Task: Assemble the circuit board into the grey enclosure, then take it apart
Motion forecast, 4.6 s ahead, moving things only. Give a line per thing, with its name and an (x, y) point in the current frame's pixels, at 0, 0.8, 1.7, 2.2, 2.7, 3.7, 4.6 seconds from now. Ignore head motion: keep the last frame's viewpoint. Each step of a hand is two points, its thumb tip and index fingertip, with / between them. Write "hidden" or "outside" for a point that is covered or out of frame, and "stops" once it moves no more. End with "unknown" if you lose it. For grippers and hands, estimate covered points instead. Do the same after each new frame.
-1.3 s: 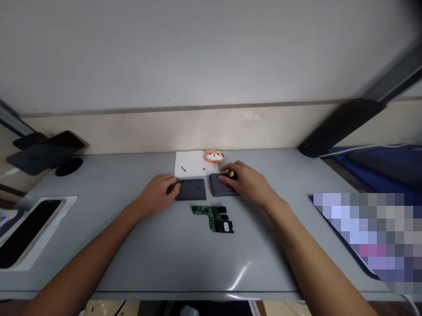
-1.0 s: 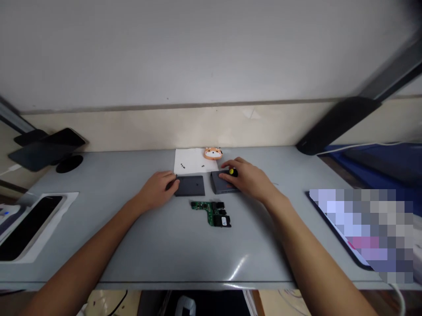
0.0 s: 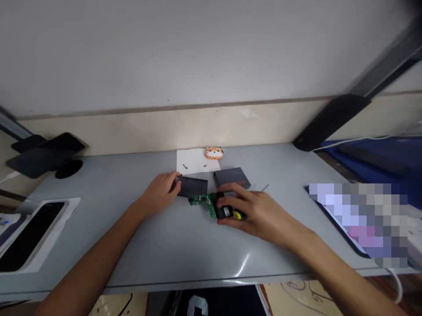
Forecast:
black and yellow screwdriver: (240, 213) (215, 189) (217, 188) (217, 189) (268, 163) (235, 159) (231, 159)
green circuit board: (212, 204) (200, 183) (202, 183) (201, 186) (203, 188) stops
flat grey enclosure base: (192, 187) (192, 189) (197, 189) (198, 190) (199, 190) stops
left hand: (180, 182)/(182, 179) (178, 186)/(184, 179) (183, 184)/(186, 182) (183, 184)/(184, 186) (182, 176)/(186, 179) (208, 198)/(207, 174) (208, 197)/(208, 175)
right hand: (222, 219)/(219, 207) (205, 194)/(208, 186) (204, 193)/(205, 185) (208, 196)/(206, 188) (265, 147)/(256, 156) (246, 145)/(236, 154) (239, 146)/(231, 156)

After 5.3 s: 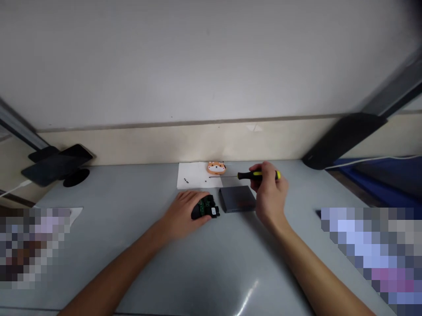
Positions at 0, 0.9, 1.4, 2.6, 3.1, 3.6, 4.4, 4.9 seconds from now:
black and yellow screwdriver: (247, 176) (234, 189) (233, 189) (225, 185) (224, 186) (222, 187) (224, 184) (220, 186)
small black screw: (210, 177) (204, 201) (204, 201) hidden hidden hidden hidden hidden
left hand: (208, 216)/(211, 196) (202, 203)/(204, 203) (202, 201)/(204, 203) (208, 216)/(212, 198) (209, 216)/(213, 199) (208, 216)/(212, 199) (207, 215)/(209, 209) (207, 215)/(208, 209)
right hand: (265, 161)/(251, 172) (244, 170)/(237, 184) (242, 172)/(237, 185) (225, 178)/(226, 176) (224, 179)/(226, 177) (221, 183)/(223, 180) (217, 171)/(222, 174) (225, 169)/(221, 174)

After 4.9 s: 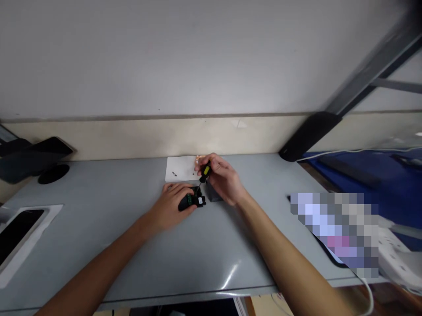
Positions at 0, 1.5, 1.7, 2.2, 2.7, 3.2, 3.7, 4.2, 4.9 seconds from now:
black and yellow screwdriver: (204, 176) (214, 175) (208, 175) (207, 174) (205, 174) (205, 173) (215, 161) (209, 164) (202, 167)
small black screw: (193, 174) (193, 174) (193, 174) (193, 174) (193, 174) (193, 174) (194, 173) (185, 177) (176, 181)
left hand: (194, 205)/(195, 199) (194, 206)/(196, 198) (195, 206)/(197, 198) (193, 206)/(196, 197) (193, 205)/(196, 197) (193, 205)/(196, 196) (195, 205)/(198, 197) (178, 183)/(178, 176) (177, 181)/(179, 181)
right hand: (210, 160)/(206, 165) (220, 155)/(215, 168) (215, 157)/(206, 164) (216, 157)/(203, 163) (216, 154)/(207, 156) (202, 165)/(204, 169) (222, 152)/(221, 157) (217, 153)/(214, 159) (211, 155)/(207, 161)

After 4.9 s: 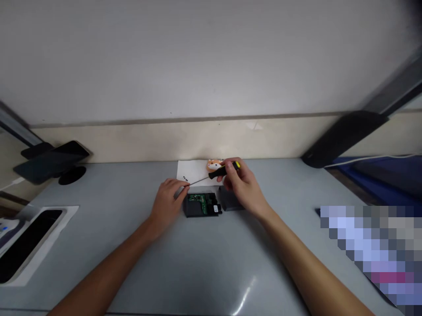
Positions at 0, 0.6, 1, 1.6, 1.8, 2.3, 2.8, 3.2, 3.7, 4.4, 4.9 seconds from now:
black and yellow screwdriver: (216, 173) (209, 174) (209, 178) (206, 179) (202, 180) (201, 178) (197, 180) (204, 175) (202, 178) (201, 181) (205, 180)
small black screw: (187, 186) (193, 195) hidden hidden hidden hidden hidden hidden hidden hidden hidden
left hand: (188, 187)/(191, 186) (186, 186)/(190, 190) (188, 189)/(190, 195) (191, 193)/(191, 199) stops
right hand: (227, 161)/(221, 167) (210, 160)/(210, 167) (211, 163)/(211, 169) (205, 166)/(208, 171) (200, 166)/(205, 171) (198, 159)/(207, 167) (202, 160)/(191, 167) (215, 152)/(199, 158) (210, 156)/(194, 163) (198, 163)/(206, 169) (202, 162)/(207, 168)

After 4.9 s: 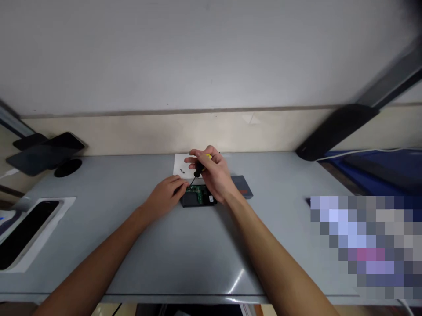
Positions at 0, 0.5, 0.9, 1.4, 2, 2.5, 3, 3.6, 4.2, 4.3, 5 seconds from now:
black and yellow screwdriver: (199, 170) (199, 170) (196, 169) (200, 169) (248, 157) (244, 182) (225, 199) (218, 197) (249, 167) (231, 167) (208, 173)
flat grey enclosure base: (197, 197) (196, 197) (196, 197) (197, 196) (196, 197) (199, 199) (190, 196) (187, 198) (208, 208) (209, 206) (204, 198)
grey vented enclosure cover: (239, 187) (239, 187) (239, 187) (239, 187) (239, 187) (229, 188) (209, 196) (203, 195) (208, 196) (209, 195) (204, 188)
left hand: (187, 185)/(187, 191) (187, 185)/(187, 192) (187, 185)/(188, 191) (187, 185)/(188, 191) (188, 194)/(192, 182) (188, 209)/(194, 182) (193, 212)/(195, 181) (191, 214)/(195, 183) (197, 209)/(201, 190) (196, 203)/(200, 192) (188, 186)/(188, 198)
right hand: (196, 152)/(202, 159) (201, 152)/(204, 156) (198, 152)/(196, 161) (202, 149)/(202, 160) (226, 150)/(217, 144) (236, 193)/(224, 184) (217, 210)/(206, 196) (207, 208)/(202, 198) (274, 146)/(249, 156) (248, 153)/(232, 162) (215, 170)/(208, 172)

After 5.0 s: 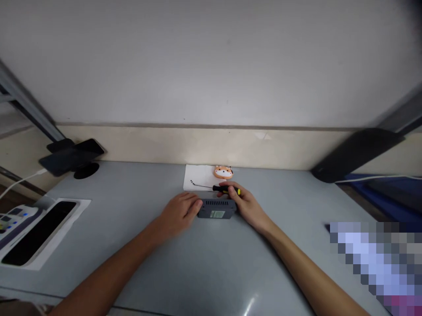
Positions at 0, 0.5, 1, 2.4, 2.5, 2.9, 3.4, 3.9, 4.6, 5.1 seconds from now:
black and yellow screwdriver: (220, 188) (242, 178) (240, 192) (220, 186) (218, 187) (225, 181) (254, 185) (250, 189) stops
flat grey enclosure base: (216, 213) (217, 212) (218, 213) (219, 214) (218, 215) (218, 215) (205, 206) (208, 210) stops
grey vented enclosure cover: (217, 203) (218, 202) (219, 202) (220, 205) (219, 205) (219, 204) (207, 196) (212, 200) (215, 199) (215, 199)
small black screw: (193, 183) (193, 183) (193, 183) (193, 183) (193, 183) (199, 176) (218, 191) (216, 197) hidden hidden
left hand: (201, 199)/(200, 211) (205, 213)/(197, 212) (205, 212)/(207, 197) (204, 213)/(206, 215) (204, 212)/(205, 215) (208, 211)/(206, 209) (192, 199)/(193, 196) (208, 203)/(214, 196) (212, 207)/(219, 201) (210, 208)/(219, 202)
right hand: (229, 185)/(220, 186) (260, 171)/(243, 176) (253, 175)/(240, 188) (228, 184)/(220, 185) (227, 184)/(219, 185) (236, 178)/(225, 180) (267, 172)/(258, 180) (259, 176)/(251, 185) stops

